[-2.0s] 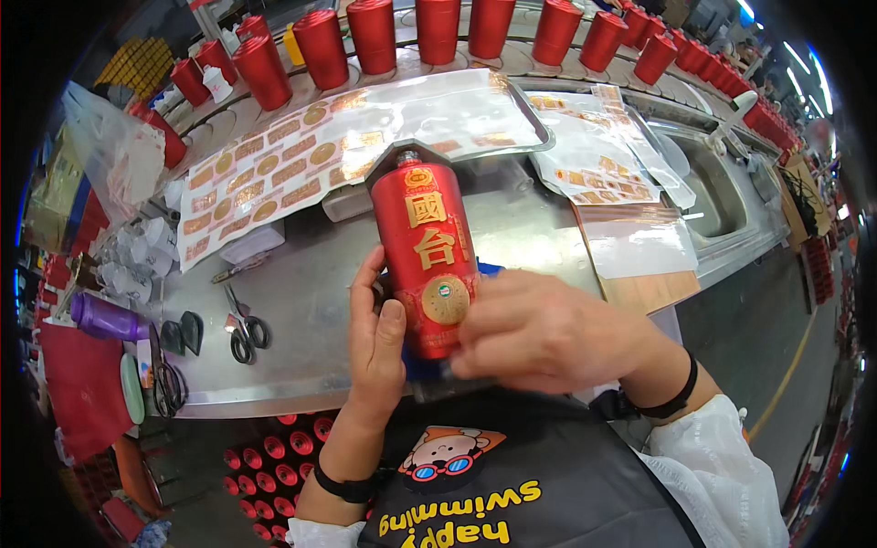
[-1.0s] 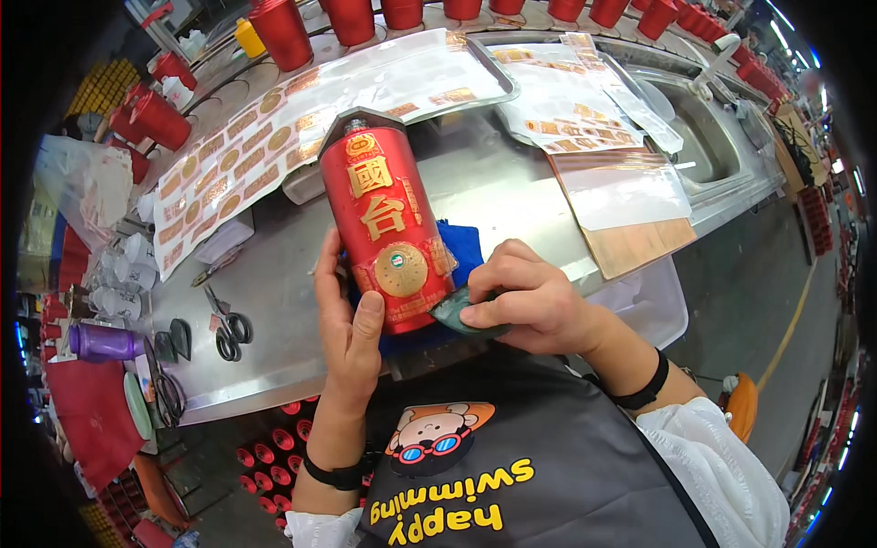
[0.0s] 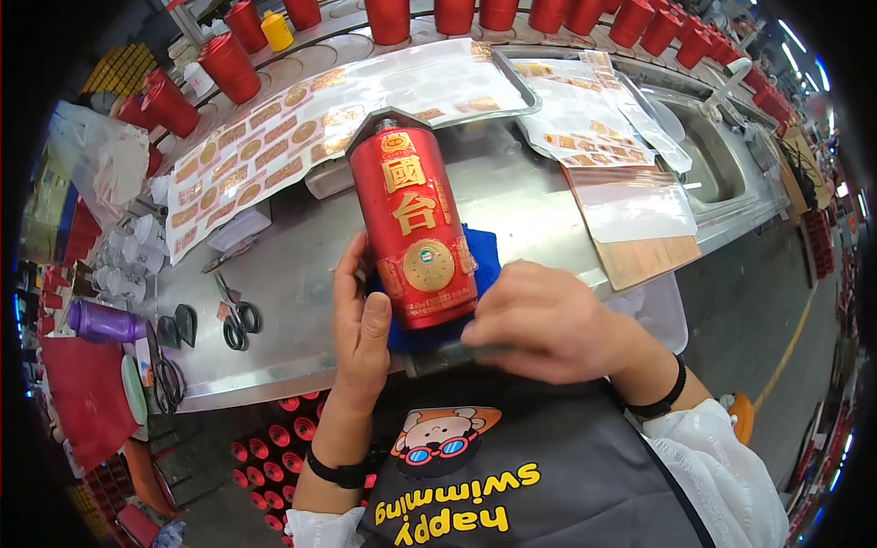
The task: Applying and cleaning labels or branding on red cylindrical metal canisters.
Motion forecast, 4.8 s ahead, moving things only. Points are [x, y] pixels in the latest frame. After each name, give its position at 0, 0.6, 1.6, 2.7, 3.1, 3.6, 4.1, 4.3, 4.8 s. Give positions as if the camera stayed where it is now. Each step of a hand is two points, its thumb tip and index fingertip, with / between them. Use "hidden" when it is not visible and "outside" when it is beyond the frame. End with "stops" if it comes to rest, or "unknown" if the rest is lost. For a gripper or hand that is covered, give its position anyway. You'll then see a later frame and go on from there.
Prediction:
dark green plastic scraper: [482, 348] [482, 257] [445, 351] [500, 234] [500, 235] [475, 223] [481, 258] stops
left hand: [382, 293]/[363, 230] [408, 301]/[370, 229] [425, 325]/[373, 236] [402, 266]/[370, 214] [409, 258]/[369, 212] [441, 326]/[369, 238] [401, 271]/[372, 221] [391, 271]/[371, 220] [397, 263]/[374, 217]
right hand: [490, 345]/[478, 329] [457, 288]/[466, 201] [479, 366]/[468, 353] [499, 239]/[491, 197] [502, 240]/[493, 199] [498, 255]/[467, 213] [496, 294]/[436, 268] [493, 294]/[436, 267] [500, 289]/[438, 261]

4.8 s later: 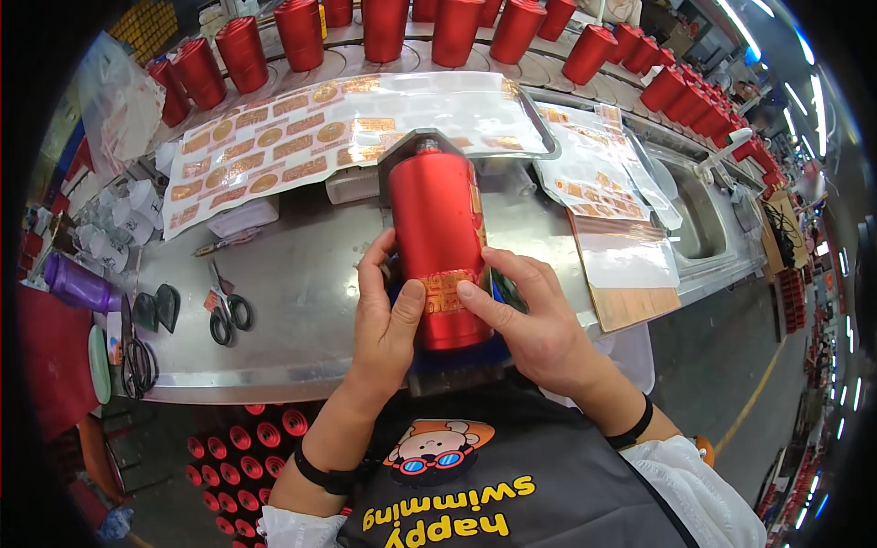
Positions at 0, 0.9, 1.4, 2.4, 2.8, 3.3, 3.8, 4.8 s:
dark green plastic scraper: [503, 285] [500, 289] [523, 290] [464, 283] [485, 258] [457, 271] [515, 265] [500, 275]
left hand: [420, 282]/[396, 233] [454, 350]/[424, 290] [457, 344]/[483, 318] [455, 341]/[382, 267] [465, 343]/[386, 260] [473, 341]/[396, 254] [464, 342]/[410, 258] [462, 345]/[398, 259]
right hand: [509, 320]/[463, 286] [516, 307]/[489, 267] [516, 302]/[515, 259] [469, 272]/[476, 250] [485, 269]/[482, 245] [468, 267]/[451, 229] [514, 275]/[516, 242] [469, 293]/[463, 222]

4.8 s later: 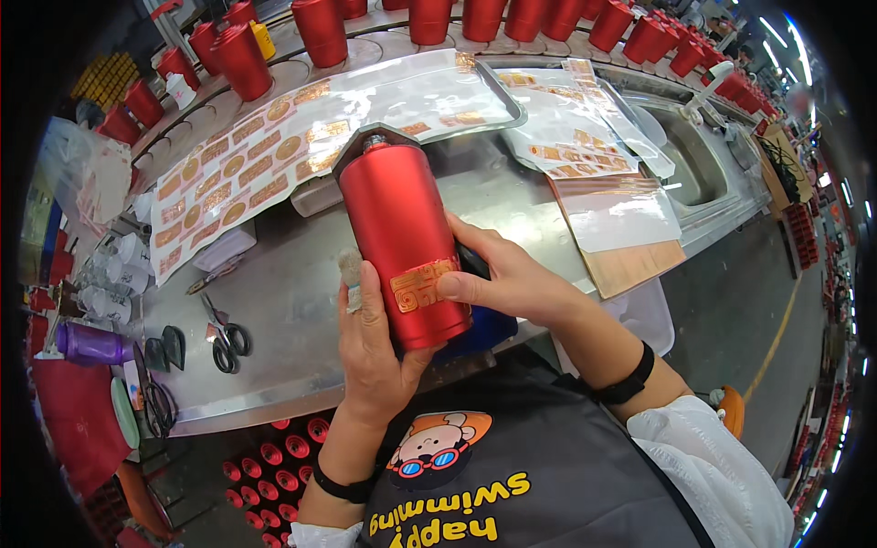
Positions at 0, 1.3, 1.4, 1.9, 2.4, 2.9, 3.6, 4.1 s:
dark green plastic scraper: [471, 262] [471, 256] [471, 255] [433, 281] [366, 223] [426, 296] [485, 265] [482, 263]
left hand: [446, 339]/[364, 264] [409, 326]/[351, 260] [419, 330]/[358, 265] [426, 331]/[393, 273] [438, 329]/[348, 268] [438, 334]/[363, 265] [414, 338]/[411, 305] [439, 346]/[409, 269]
right hand: [436, 288]/[427, 212] [436, 274]/[426, 222] [439, 273]/[430, 220] [469, 290]/[463, 273] [380, 240]/[393, 216] [458, 315]/[444, 297] [484, 261]/[482, 252] [483, 258]/[481, 253]

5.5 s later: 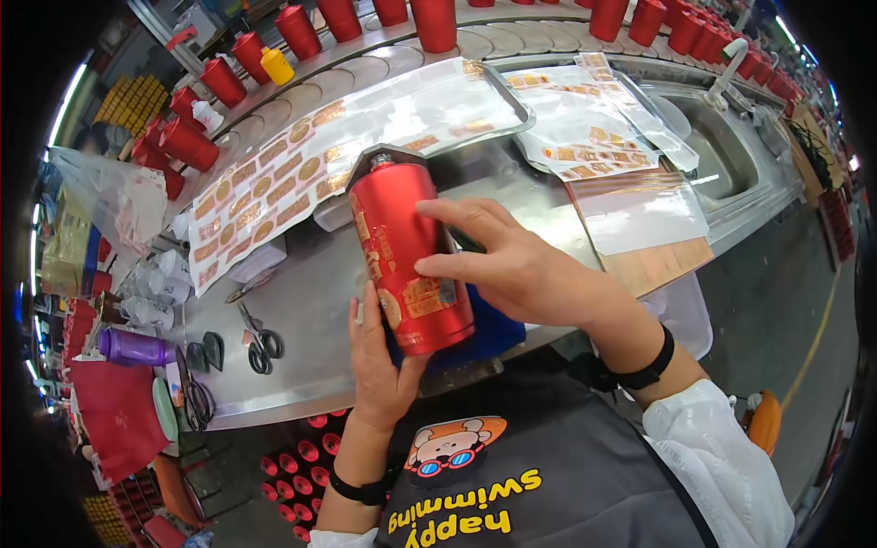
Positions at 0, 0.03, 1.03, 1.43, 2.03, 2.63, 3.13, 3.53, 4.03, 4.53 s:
dark green plastic scraper: [463, 241] [466, 240] [502, 234] [464, 246] [459, 250] [478, 252] stops
left hand: [434, 341]/[366, 282] [434, 341]/[366, 282] [429, 294]/[432, 267] [429, 294]/[434, 279] [388, 316]/[392, 302] [384, 310]/[376, 286] [419, 284]/[362, 238] [408, 282]/[362, 236] [411, 281]/[362, 233] [421, 288]/[363, 232]
right hand: [480, 273]/[438, 267] [481, 275]/[441, 270] [496, 237]/[472, 218] [466, 275]/[458, 268] [451, 272]/[467, 264] [460, 278]/[476, 275] [464, 282]/[477, 280] [467, 279]/[479, 277] [464, 277]/[476, 276] [464, 291]/[474, 288]

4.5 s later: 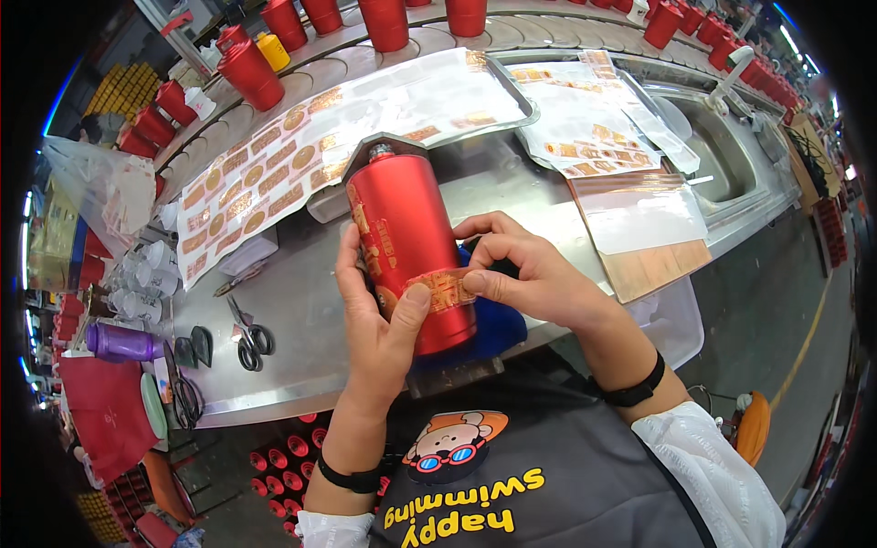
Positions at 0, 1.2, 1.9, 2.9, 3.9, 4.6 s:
dark green plastic scraper: [482, 255] [483, 257] [480, 257] [477, 284] [475, 275] [469, 291]
left hand: [422, 285]/[361, 225] [417, 279]/[357, 225] [394, 288]/[355, 225] [408, 353]/[339, 282] [451, 341]/[383, 276] [432, 338]/[361, 284]
right hand: [466, 288]/[476, 285] [462, 287]/[472, 282] [462, 283]/[473, 282] [482, 265]/[472, 246] [475, 265]/[477, 234] [482, 306]/[462, 279]

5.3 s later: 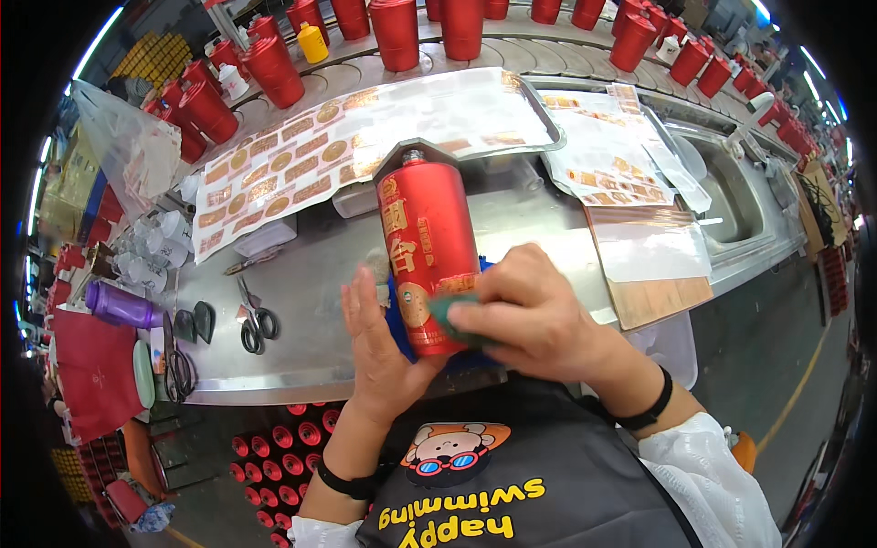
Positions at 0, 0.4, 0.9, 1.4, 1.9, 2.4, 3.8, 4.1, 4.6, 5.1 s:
dark green plastic scraper: [460, 316] [485, 228] [466, 283] [440, 367] [467, 381] [498, 299] [496, 300] [496, 300] [496, 300] hidden
left hand: [453, 338]/[372, 270] [455, 342]/[365, 268] [461, 346]/[387, 262] [463, 342]/[389, 262] [464, 339]/[390, 260] [427, 334]/[385, 253] [427, 320]/[387, 247] stops
right hand: [467, 330]/[465, 309] [472, 269]/[472, 250] [462, 275]/[463, 252] [475, 370]/[457, 365] [485, 388]/[466, 378] [492, 293]/[496, 280] stops

